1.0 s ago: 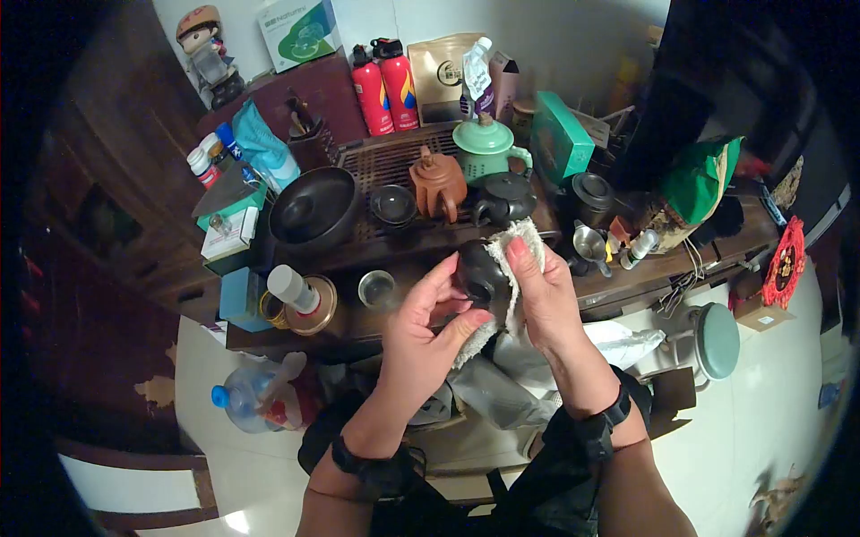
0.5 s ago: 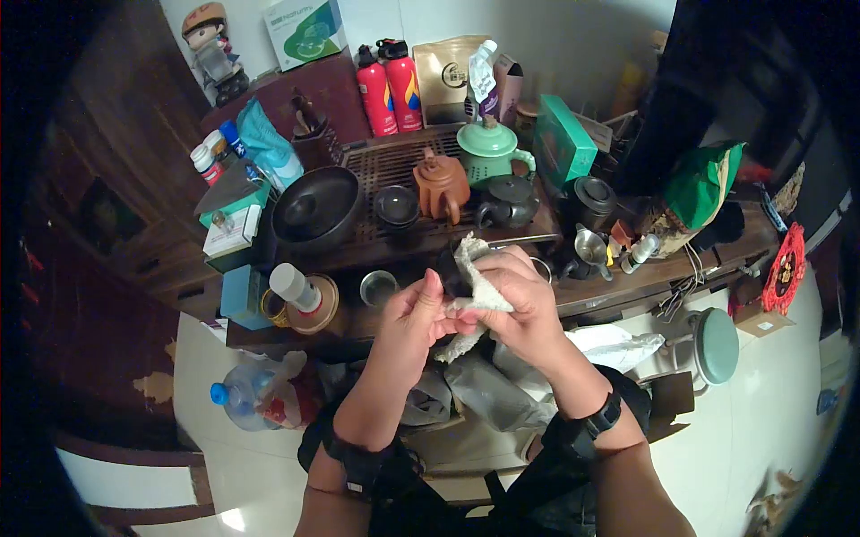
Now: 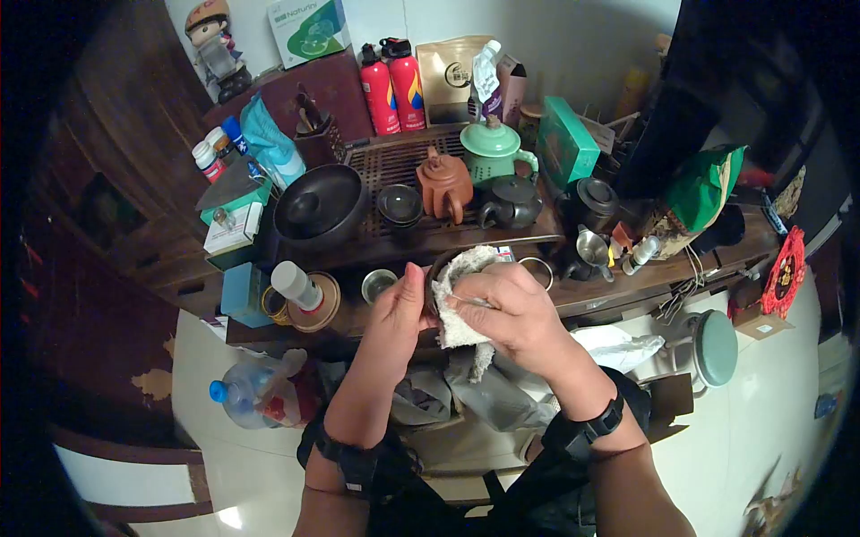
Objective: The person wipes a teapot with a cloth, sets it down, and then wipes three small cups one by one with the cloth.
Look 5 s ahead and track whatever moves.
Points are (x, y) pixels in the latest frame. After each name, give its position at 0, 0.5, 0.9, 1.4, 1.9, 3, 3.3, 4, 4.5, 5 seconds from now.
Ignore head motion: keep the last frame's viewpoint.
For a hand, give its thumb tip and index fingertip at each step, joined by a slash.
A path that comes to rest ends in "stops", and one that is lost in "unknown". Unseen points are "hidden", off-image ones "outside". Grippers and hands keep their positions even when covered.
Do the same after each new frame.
small dark teacup: (446, 279) (436, 287) (438, 287) (447, 278) (461, 274) (445, 292) (452, 298) (471, 312) (462, 304) (462, 299)
off-white cloth: (464, 303) (450, 314) (454, 310) (458, 304) (479, 305) (530, 264) (459, 288) (468, 277) (478, 301) (494, 289)
left hand: (421, 272)/(443, 266) (417, 265)/(437, 252) (411, 269)/(441, 272) (423, 272)/(443, 267) (430, 272)/(451, 268) (395, 253)/(468, 288) (431, 275)/(486, 304) (437, 280)/(483, 292) (463, 292)/(464, 279) (458, 288)/(461, 279)
right hand: (472, 323)/(464, 303) (469, 331)/(450, 311) (467, 323)/(452, 305) (470, 318)/(461, 300) (494, 310)/(493, 293) (601, 226)/(537, 204) (500, 311)/(473, 281) (473, 288)/(485, 264) (473, 294)/(469, 268) (510, 256)/(509, 256)

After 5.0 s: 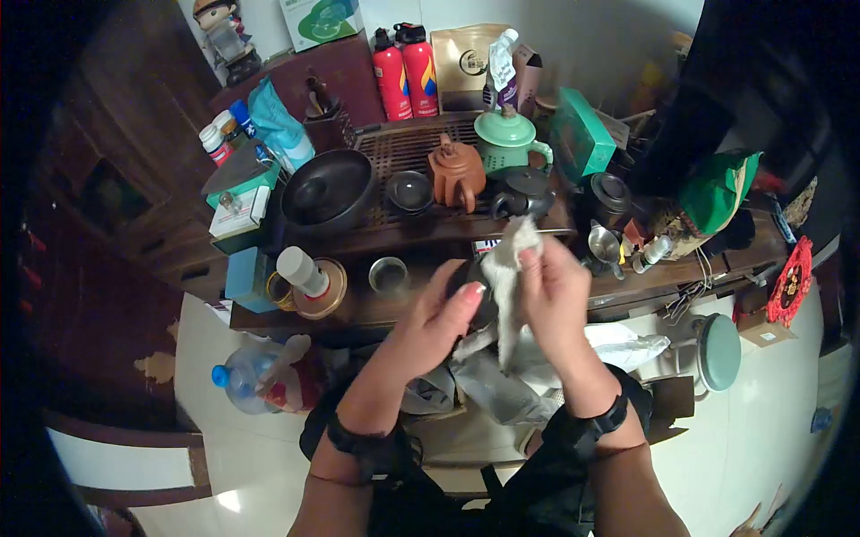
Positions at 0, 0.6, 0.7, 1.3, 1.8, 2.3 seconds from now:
small dark teacup: (472, 291) (371, 224) (365, 206) (409, 186) stops
off-white cloth: (505, 283) (650, 257) (653, 259) (653, 251) (635, 251) (616, 252)
left hand: (470, 281)/(472, 271) (354, 218)/(361, 206) (354, 201)/(353, 188) (406, 170)/(396, 164) (320, 146)/(312, 146) (322, 200)/(314, 193)
right hand: (524, 250)/(522, 250) (691, 211)/(678, 189) (693, 212)/(680, 190) (683, 214)/(670, 193) (676, 210)/(661, 189) (653, 207)/(637, 186)

